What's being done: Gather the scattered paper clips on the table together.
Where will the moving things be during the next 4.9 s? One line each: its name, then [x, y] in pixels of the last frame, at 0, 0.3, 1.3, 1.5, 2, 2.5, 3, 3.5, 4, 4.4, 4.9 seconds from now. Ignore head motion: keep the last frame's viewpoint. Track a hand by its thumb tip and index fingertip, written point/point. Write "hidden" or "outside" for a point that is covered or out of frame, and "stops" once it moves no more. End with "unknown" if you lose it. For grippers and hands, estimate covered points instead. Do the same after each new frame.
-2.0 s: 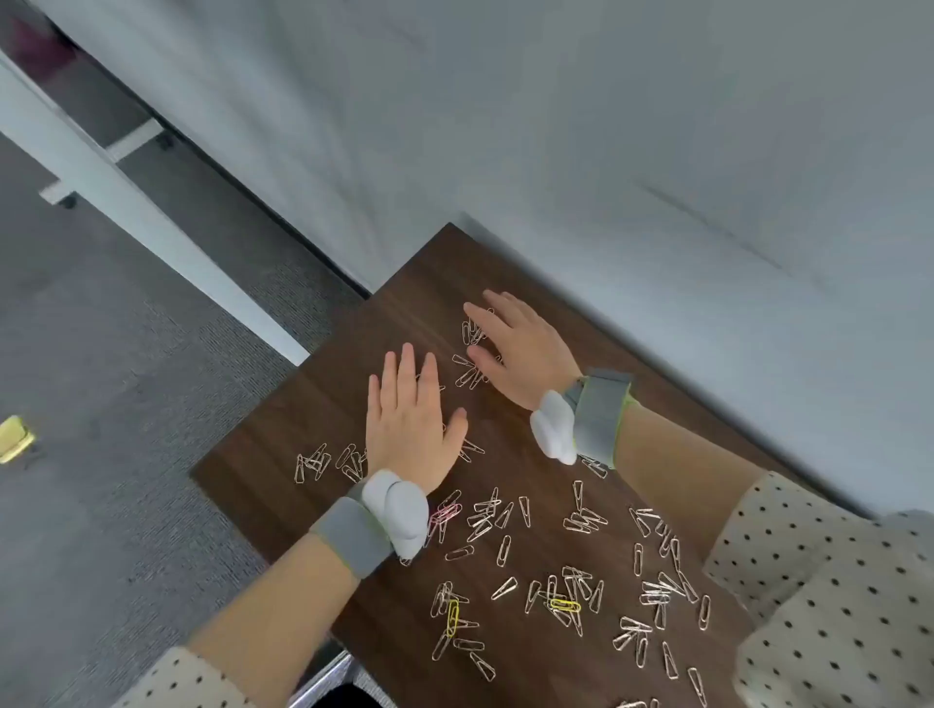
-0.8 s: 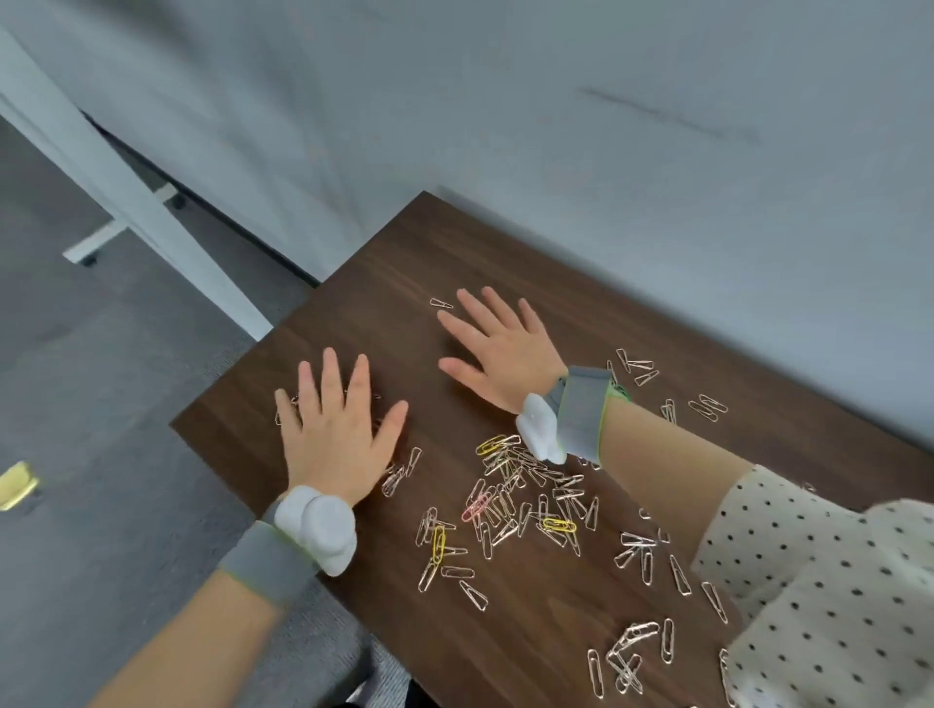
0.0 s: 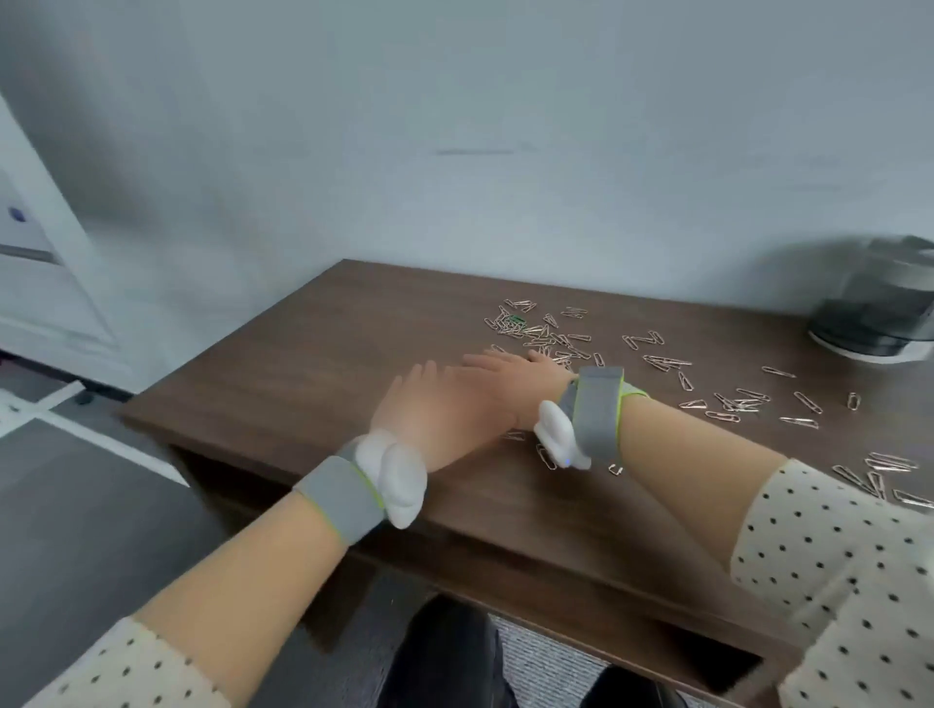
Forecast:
pile of paper clips: [525, 394] [564, 396] [592, 422] [623, 432] [597, 383] outside outside outside outside outside outside
left hand: [509, 414]/[451, 360] [587, 428]/[528, 352] [629, 379]/[600, 350] [701, 383]/[668, 370] outside outside outside outside outside outside outside
right hand: [461, 392]/[448, 363] [536, 379]/[523, 368] [599, 371]/[591, 349] [672, 368]/[659, 357] outside outside outside outside outside outside outside

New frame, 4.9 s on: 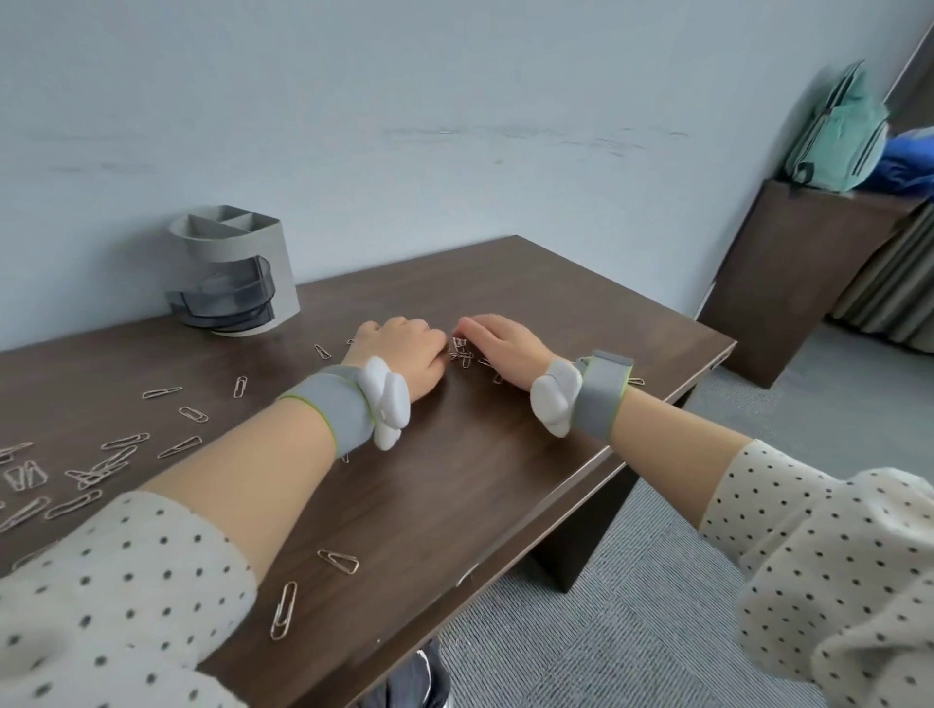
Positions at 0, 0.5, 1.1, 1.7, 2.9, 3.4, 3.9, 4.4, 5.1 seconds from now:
pile of paper clips: [455, 355] [398, 351] [363, 364] [344, 362] [118, 469] outside [33, 515] outside outside
left hand: [444, 346]/[435, 350] [395, 358]/[390, 334] [498, 398]/[478, 349] [450, 392]/[448, 348] [210, 423]/[262, 399] [198, 619]/[158, 570] [28, 626]/outside outside outside
right hand: [459, 321]/[454, 345] [398, 350]/[421, 326] [517, 363]/[551, 346] [525, 359]/[585, 350] [210, 434]/[264, 407] [276, 497]/[312, 488] [76, 494]/[77, 516] outside [40, 598]/[13, 617]

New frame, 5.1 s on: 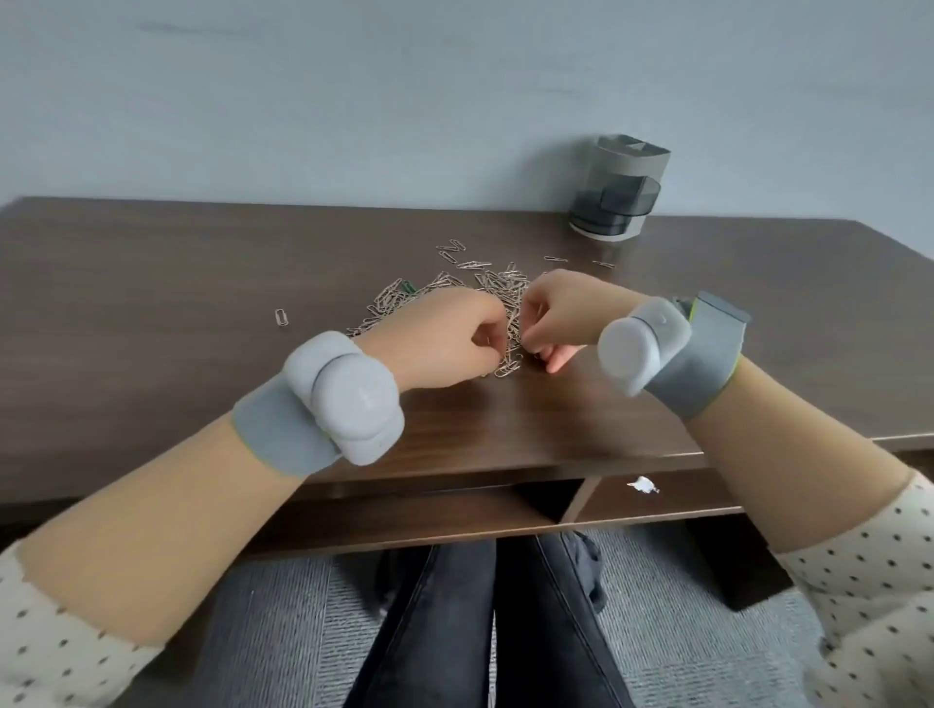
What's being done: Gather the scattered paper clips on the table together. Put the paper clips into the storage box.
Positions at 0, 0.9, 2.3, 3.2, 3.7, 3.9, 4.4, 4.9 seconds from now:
pile of paper clips: [467, 309] [456, 332] [477, 334] [483, 336] [498, 336] [489, 337] [488, 330] [488, 330]
gray storage box with swivel trays: [619, 188] [619, 188] [619, 188] [619, 188] [619, 188] [619, 188] [624, 181] [479, 182]
left hand: [495, 351]/[506, 353] [415, 333]/[407, 338] [389, 338]/[384, 318] [471, 360]/[456, 306] [505, 317]/[483, 261] [527, 263]/[516, 246] [588, 229]/[599, 203] [467, 238]/[468, 198]
right hand: [536, 341]/[529, 342] [412, 324]/[388, 330] [574, 318]/[580, 325] [537, 270]/[525, 273] [500, 244]/[493, 247] [593, 216]/[607, 193] [606, 220]/[614, 201] [496, 214]/[467, 186]

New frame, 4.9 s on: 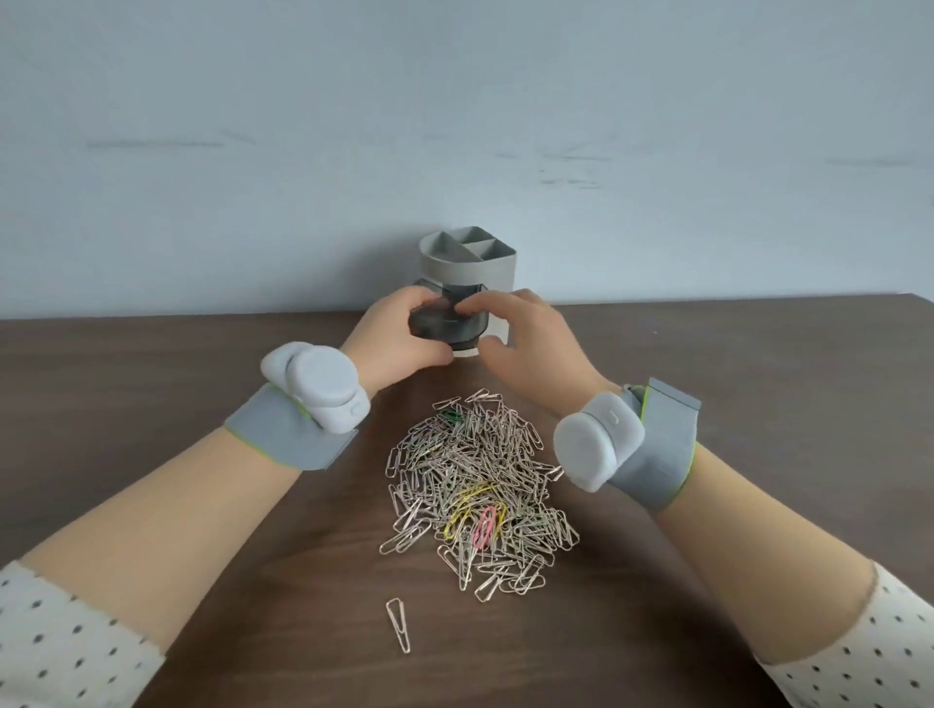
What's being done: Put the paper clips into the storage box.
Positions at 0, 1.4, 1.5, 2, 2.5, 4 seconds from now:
pile of paper clips: [479, 493] [456, 485] [447, 484] [458, 481] [466, 480] [481, 469]
gray storage box with swivel trays: [466, 289] [438, 300] [438, 300] [438, 300] [438, 300] [426, 301]
left hand: [453, 355]/[454, 308] [419, 506]/[422, 419] [416, 527]/[409, 417] [445, 458]/[449, 436] [425, 369]/[440, 354] [434, 370]/[434, 347]
right hand: [486, 334]/[450, 301] [435, 545]/[420, 381] [428, 557]/[410, 388] [405, 478]/[432, 423] [415, 433]/[444, 422] [439, 202]/[454, 224]

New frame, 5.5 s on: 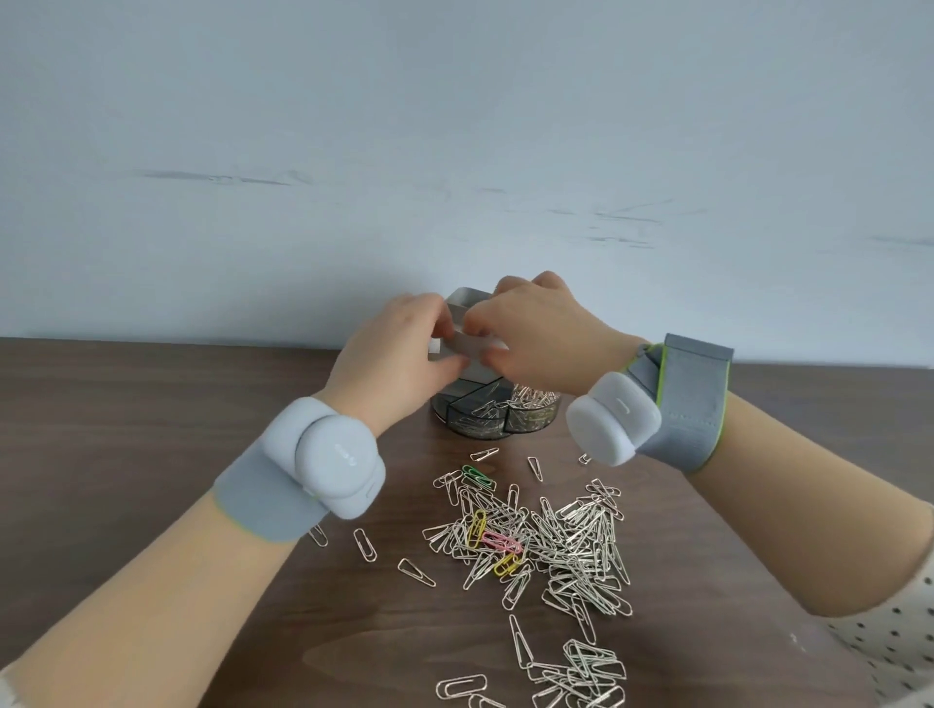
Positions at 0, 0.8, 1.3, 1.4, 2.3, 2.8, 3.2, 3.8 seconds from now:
left hand: [465, 357]/[449, 337] [456, 350]/[467, 344] [458, 353]/[468, 340] [459, 354]/[464, 337] [461, 358]/[469, 354] [410, 456]/[403, 429] [510, 530]/[522, 473] [517, 576]/[510, 502]
right hand: [468, 335]/[469, 339] [489, 353]/[477, 349] [462, 356]/[482, 356] [469, 361]/[483, 358] [513, 336]/[489, 338] [583, 418]/[575, 414] [526, 527]/[522, 451] [506, 575]/[496, 492]

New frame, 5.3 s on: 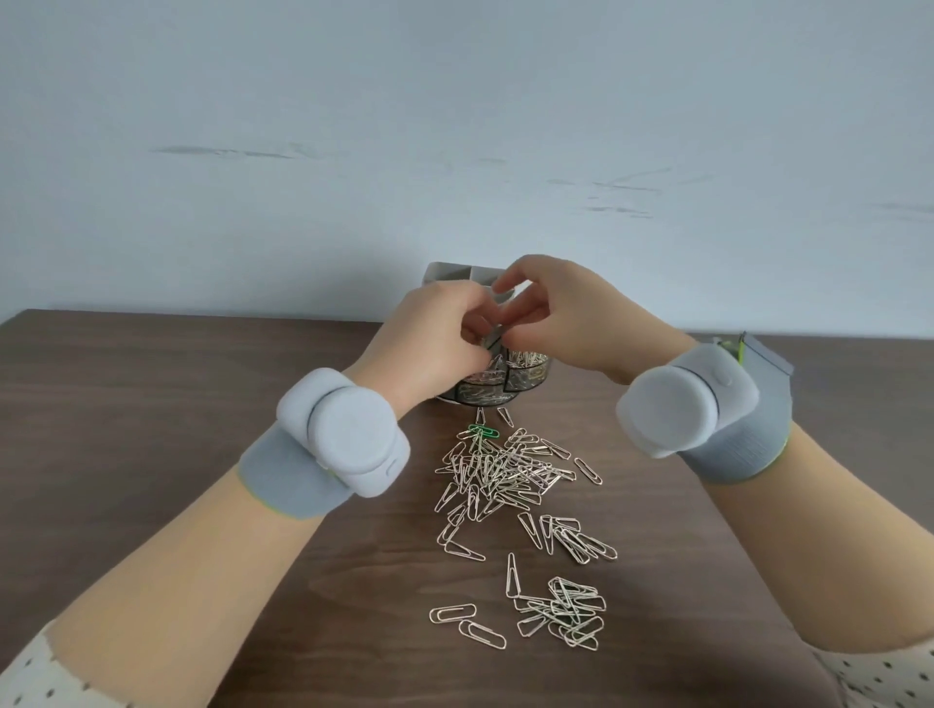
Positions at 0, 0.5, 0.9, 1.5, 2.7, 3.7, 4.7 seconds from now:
left hand: [481, 355]/[503, 323] [478, 374]/[489, 339] [501, 362]/[507, 359] [509, 387]/[508, 364] [479, 370]/[488, 338] [475, 389]/[471, 373] [428, 321]/[423, 328]
right hand: [507, 334]/[489, 295] [557, 328]/[516, 294] [569, 376]/[517, 336] [559, 378]/[518, 313] [542, 368]/[523, 348] [540, 379]/[533, 361] [495, 381]/[504, 358]

